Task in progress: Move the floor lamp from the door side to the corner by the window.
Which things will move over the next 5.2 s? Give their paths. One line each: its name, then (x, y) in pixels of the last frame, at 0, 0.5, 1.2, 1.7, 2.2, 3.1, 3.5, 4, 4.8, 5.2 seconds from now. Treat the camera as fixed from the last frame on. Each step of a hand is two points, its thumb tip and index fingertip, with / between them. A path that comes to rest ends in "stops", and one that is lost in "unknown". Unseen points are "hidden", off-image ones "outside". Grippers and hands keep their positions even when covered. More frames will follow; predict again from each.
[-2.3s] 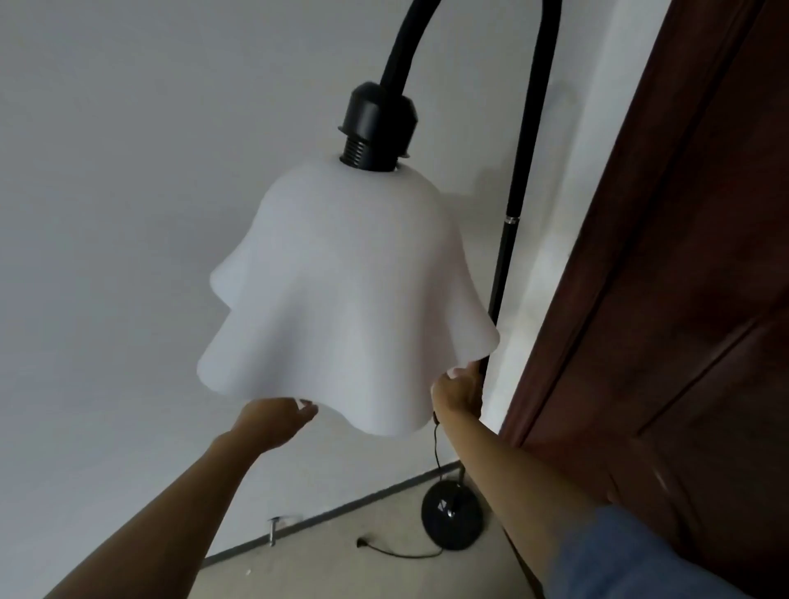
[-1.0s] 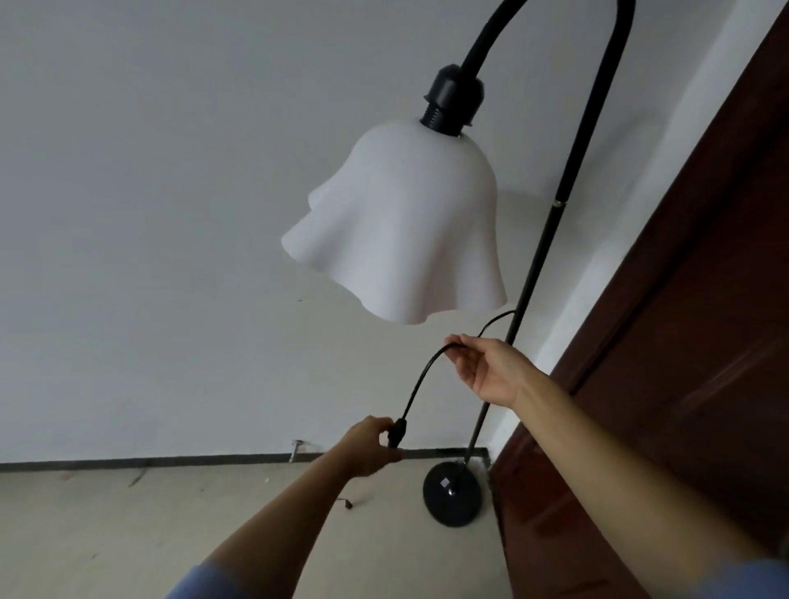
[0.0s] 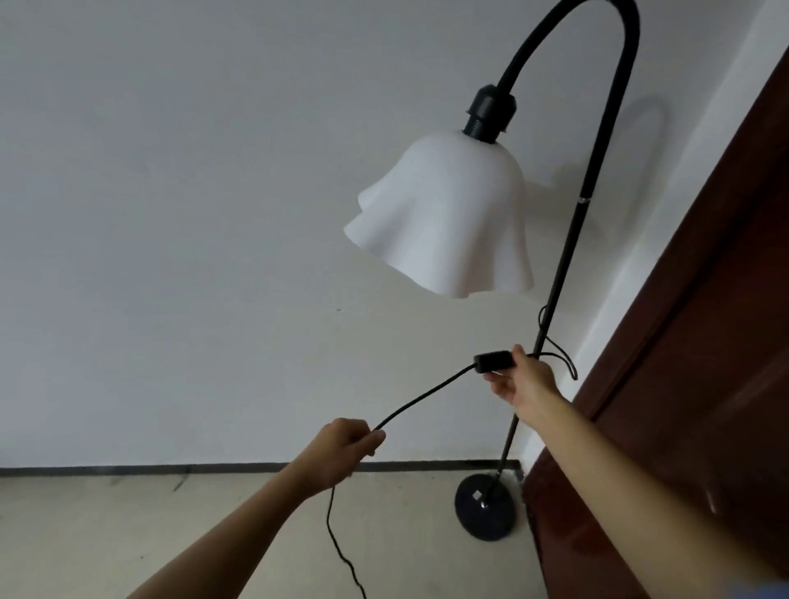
black floor lamp with white ruffled shade: (581, 214) (581, 214) (581, 214) (581, 214) (580, 217) (309, 220) (30, 245) outside outside outside
black power cord with inline switch and plug: (425, 395) (414, 434) (444, 400) (441, 421) (434, 402) (323, 465) (84, 598) outside outside outside
left hand: (380, 432)/(367, 459) (368, 423)/(371, 442) (345, 434)/(345, 472) (357, 423)/(355, 447) (385, 404)/(388, 427) (236, 492)/(248, 514) outside outside outside outside
right hand: (513, 348)/(501, 359) (453, 392)/(454, 410) (562, 371)/(562, 381) (525, 456)/(527, 470) (539, 267)/(539, 282) (312, 280)/(340, 291) (60, 318)/(95, 329) outside outside outside

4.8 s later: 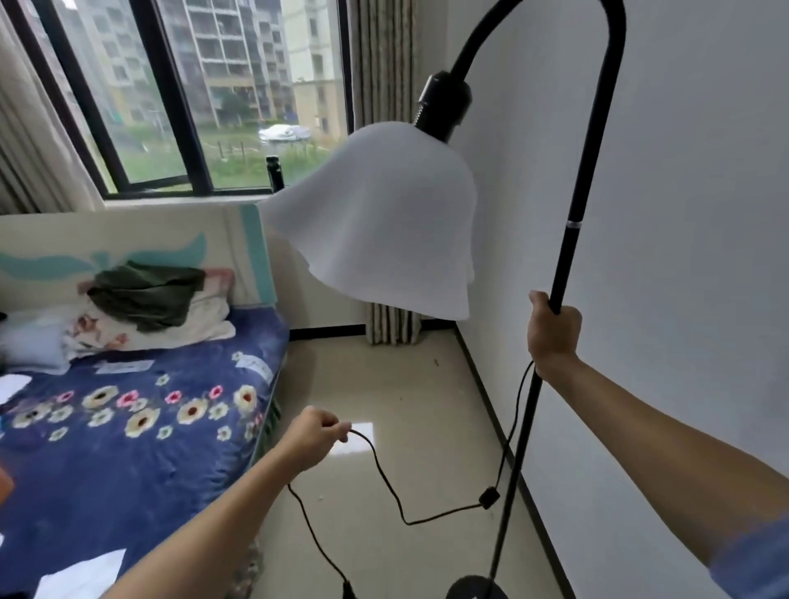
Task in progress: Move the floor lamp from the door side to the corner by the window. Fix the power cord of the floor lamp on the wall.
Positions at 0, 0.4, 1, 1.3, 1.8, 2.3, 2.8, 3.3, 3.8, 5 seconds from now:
black floor lamp with white ruffled shade: (571, 240) (527, 195) (489, 170) (473, 166) (452, 164) (434, 178) (450, 180) (424, 269) stops
black power cord with inline switch and plug: (403, 516) (401, 363) (409, 274) (406, 250) (407, 226) (406, 218) (393, 222) (406, 228) (449, 270) (470, 307)
left hand: (348, 422)/(344, 443) (369, 316)/(365, 326) (383, 249)/(381, 254) (386, 228)/(384, 233) (390, 211)/(388, 217) (390, 209)/(390, 214) (383, 220)/(379, 214) (403, 237)/(401, 234) (437, 271)/(437, 270) (455, 334)/(454, 334)
right hand: (532, 296)/(554, 323) (493, 231)/(501, 245) (463, 186)/(468, 193) (447, 175)/(451, 181) (436, 166)/(441, 169) (424, 172)/(428, 173) (417, 181)/(421, 184) (455, 228)/(460, 232) (464, 289)/(464, 293) (472, 344)/(473, 347)

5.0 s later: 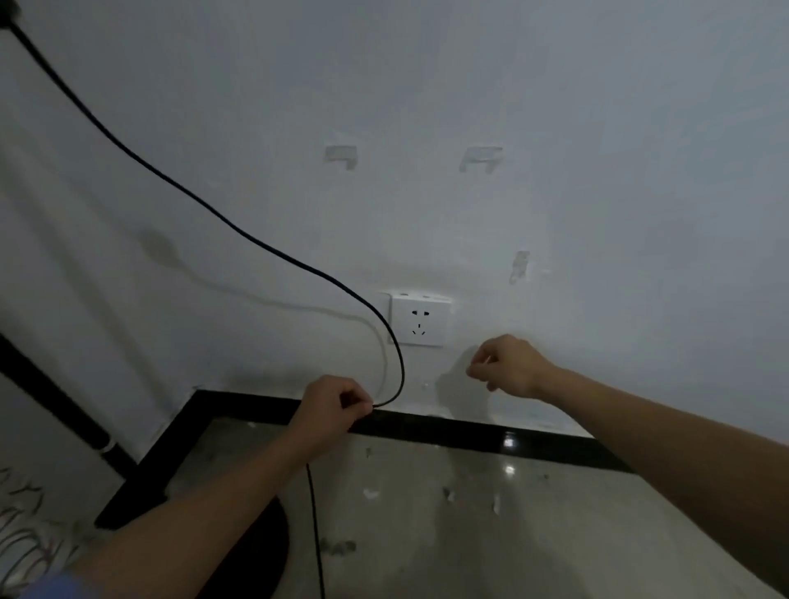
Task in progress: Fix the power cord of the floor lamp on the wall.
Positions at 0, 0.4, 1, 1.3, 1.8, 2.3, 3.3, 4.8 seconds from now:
black power cord with inline switch and plug: (327, 277) (287, 278) (283, 273) (261, 280) (308, 186) (303, 163) (340, 155) (342, 152)
left hand: (369, 408)/(374, 409) (373, 417)/(381, 414) (388, 406)/(388, 404) (355, 297)/(367, 289) (284, 204)/(292, 215) (273, 186)/(286, 196) (373, 212)/(387, 187) (417, 181)/(410, 189)
right hand: (469, 371)/(476, 376) (418, 331)/(414, 336) (413, 316)/(409, 325) (411, 282)/(408, 295) (366, 148)/(374, 159) (356, 125)/(370, 137) (463, 280)/(456, 296) (534, 194)/(534, 208)

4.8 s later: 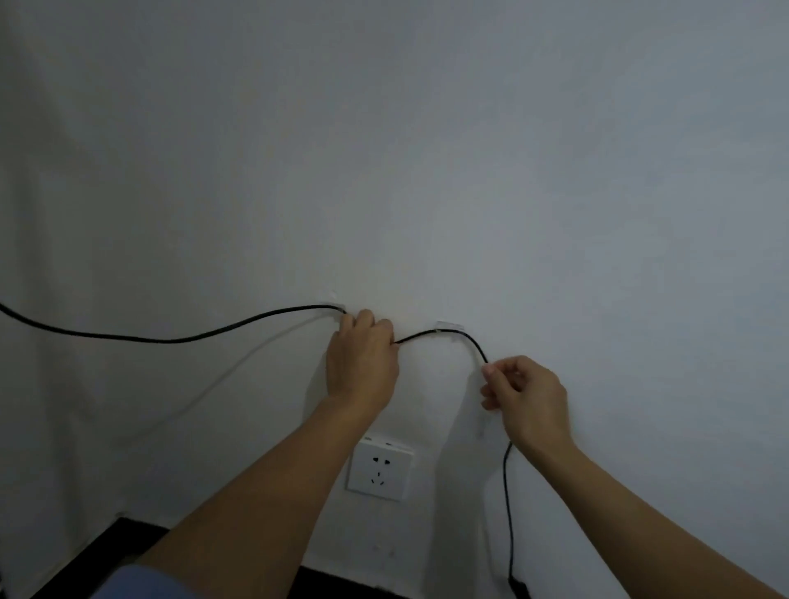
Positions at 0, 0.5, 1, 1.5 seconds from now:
black power cord with inline switch and plug: (330, 308) (364, 313) stops
left hand: (391, 338)/(384, 344) (409, 482)/(410, 482) (466, 541)/(473, 570) (472, 528)/(475, 563)
right hand: (488, 365)/(488, 378) (506, 406)/(502, 420) (489, 407)/(484, 416) (469, 412)/(477, 411)

